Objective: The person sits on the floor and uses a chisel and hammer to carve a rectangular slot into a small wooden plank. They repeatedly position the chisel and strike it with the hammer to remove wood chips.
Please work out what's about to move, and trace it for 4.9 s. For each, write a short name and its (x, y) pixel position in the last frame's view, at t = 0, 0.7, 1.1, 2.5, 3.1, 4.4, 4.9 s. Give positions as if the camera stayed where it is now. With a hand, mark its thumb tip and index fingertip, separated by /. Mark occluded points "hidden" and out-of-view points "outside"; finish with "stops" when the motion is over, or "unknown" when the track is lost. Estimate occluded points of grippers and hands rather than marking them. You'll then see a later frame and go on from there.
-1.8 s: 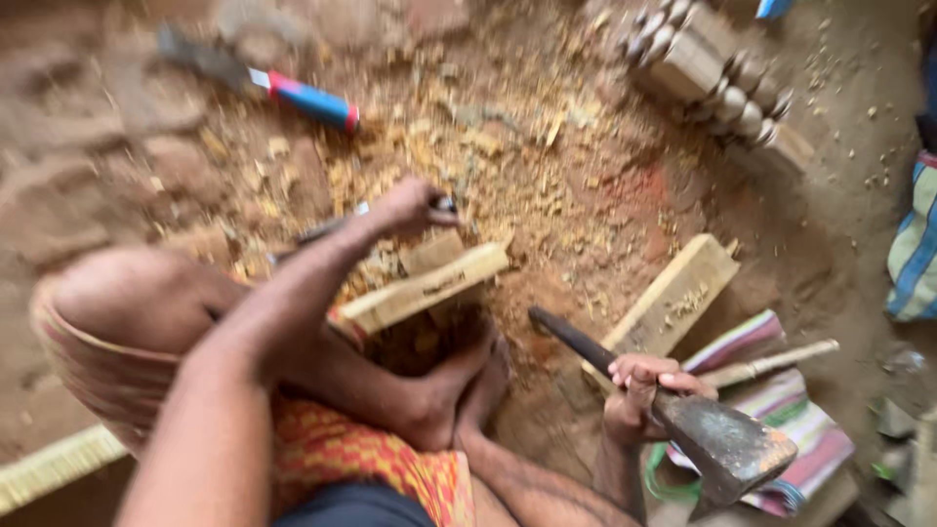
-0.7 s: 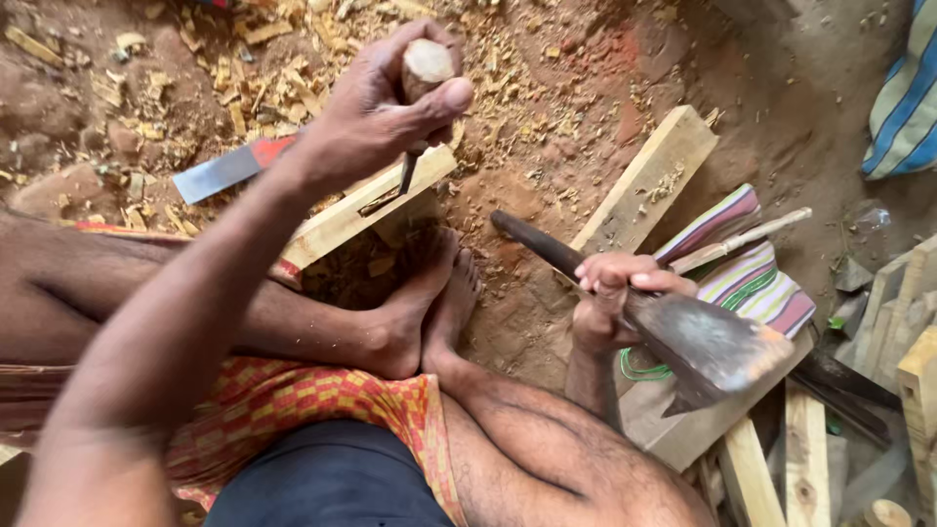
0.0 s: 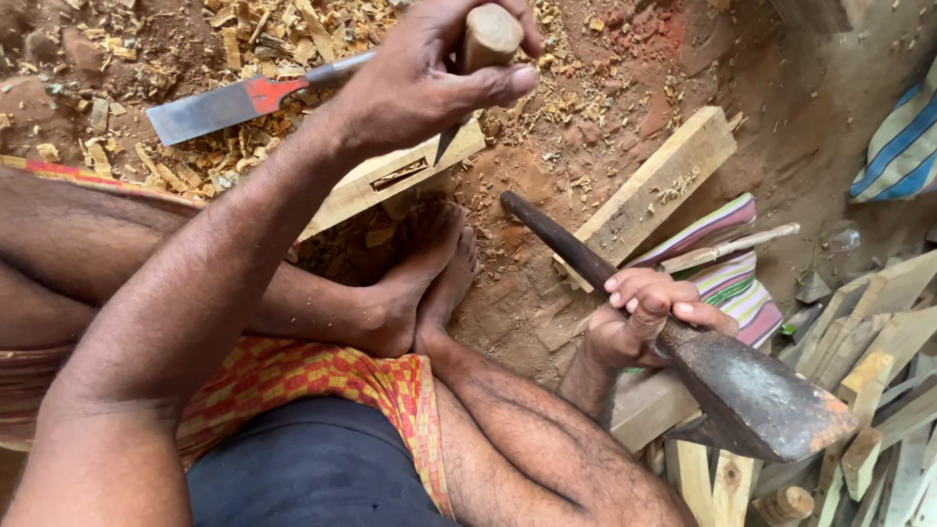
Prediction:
narrow chisel with wooden handle: (470, 85) (432, 76) (493, 143) (456, 95) (453, 82) (548, 123) (519, 108)
adze-style hammer with dark handle: (688, 348) (690, 353) (708, 312) (704, 317) (710, 334) (663, 316) (682, 337)
left hand: (518, 92)/(512, 55) (501, 40)/(471, 63) (563, 167)/(515, 141) (528, 122)/(478, 112) (527, 62)/(489, 75) (613, 104)/(571, 121) (569, 151)/(534, 119)
right hand: (655, 304)/(691, 310) (665, 310)/(689, 313) (667, 264)/(722, 269) (671, 280)/(692, 285) (667, 304)/(690, 302) (623, 276)/(622, 276) (642, 302)/(671, 301)

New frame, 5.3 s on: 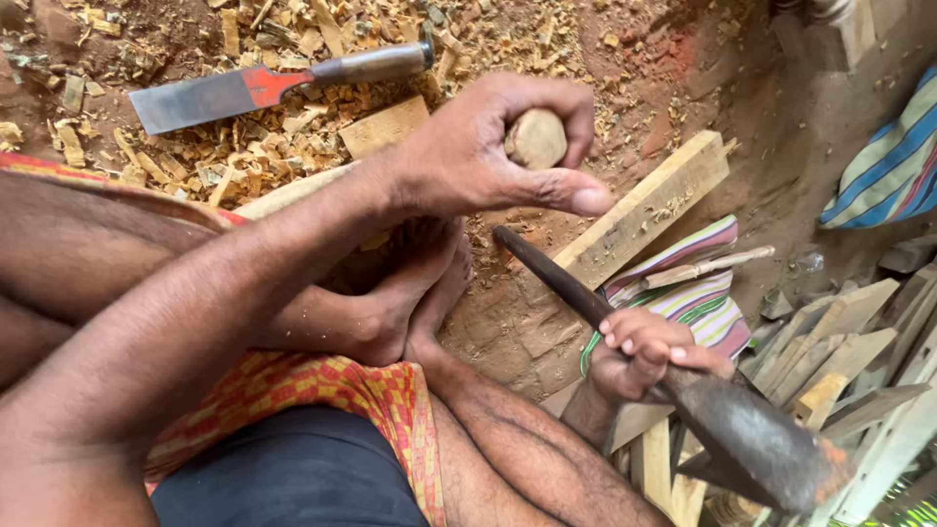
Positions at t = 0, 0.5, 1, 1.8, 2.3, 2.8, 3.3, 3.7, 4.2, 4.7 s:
narrow chisel with wooden handle: (520, 146) (555, 198) (543, 169) (545, 140) (537, 148) (520, 137) (470, 172) (538, 159) (547, 131) (386, 45)
adze-style hammer with dark handle: (695, 395) (731, 365) (764, 329) (612, 202) (594, 208) (666, 335) (680, 387) (676, 383) (671, 352) (677, 371)
left hand: (596, 203)/(551, 172) (596, 239)/(577, 205) (577, 199)/(571, 167) (564, 172)/(545, 165) (554, 184)/(526, 187) (523, 137)/(526, 145) (533, 223)/(483, 201) (570, 175)/(559, 159) (587, 143)/(564, 135) (426, 72)/(390, 89)
right hand: (658, 349)/(686, 351) (711, 338)/(721, 318) (608, 271)/(641, 257) (562, 229)/(582, 254) (545, 228)/(555, 237) (625, 302)/(659, 307) (634, 353)/(661, 352) (637, 345)/(666, 351) (631, 320)/(659, 321) (646, 330)/(665, 333)

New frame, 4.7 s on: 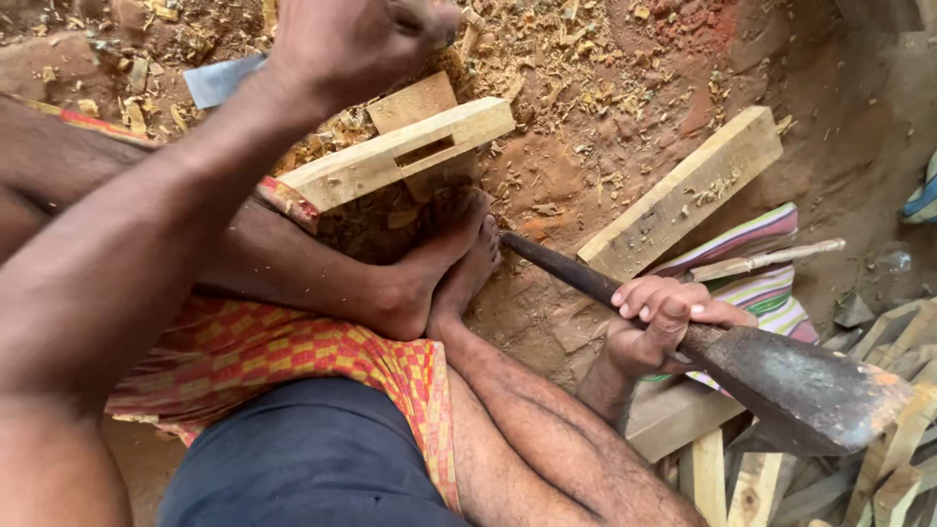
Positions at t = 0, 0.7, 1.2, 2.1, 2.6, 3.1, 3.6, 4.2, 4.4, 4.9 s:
narrow chisel with wooden handle: (410, 21) (450, 151) (455, 171) (455, 175) (458, 135) (453, 135) (465, 162) (421, 184) (409, 190) (445, 135)
adze-style hammer with dark handle: (717, 351) (718, 363) (633, 294) (704, 314) (739, 383) (733, 379) (702, 309) (535, 261) (607, 287) (711, 339)
left hand: (448, 45)/(415, 65) (516, 210)/(467, 178) (454, 215)/(471, 185) (453, 286)/(404, 239) (520, 170)/(474, 165) (531, 167)/(481, 165) (529, 190)/(493, 186) (471, 213)/(484, 192) (424, 242)/(412, 230) (505, 171)/(470, 150)
right hand: (681, 306)/(704, 311) (687, 327)/(708, 331) (549, 258)/(579, 228) (654, 262)/(694, 275) (726, 354)/(736, 354) (699, 338)/(723, 340) (643, 279)/(664, 277) (527, 276)/(555, 268) (549, 268)/(580, 260) (673, 286)/(704, 302)

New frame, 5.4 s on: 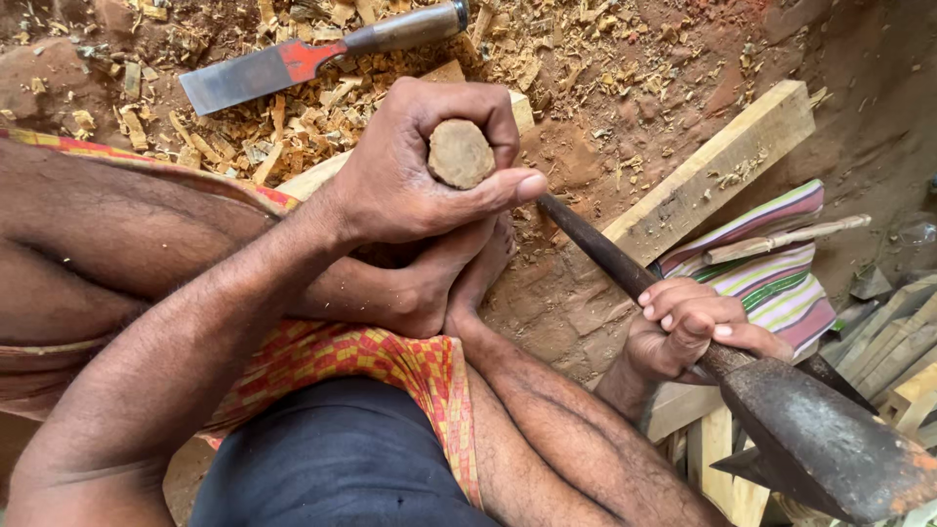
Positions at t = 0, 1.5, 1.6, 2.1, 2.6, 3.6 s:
narrow chisel with wooden handle: (455, 157) (450, 155) (460, 160) (470, 170) (451, 210) (362, 212)
adze-style hammer with dark handle: (732, 369) (721, 360) (726, 363) (728, 350) (598, 243) (761, 281)
left hand: (531, 189)/(483, 173) (527, 212)/(482, 170) (529, 204)/(490, 183) (528, 213)/(493, 198) (485, 240)/(521, 206) (372, 252)/(358, 245)
right hand: (699, 323)/(730, 331) (676, 309)/(714, 312) (700, 322)/(733, 321) (689, 312)/(724, 310) (546, 274)/(575, 257) (715, 230)/(745, 240)

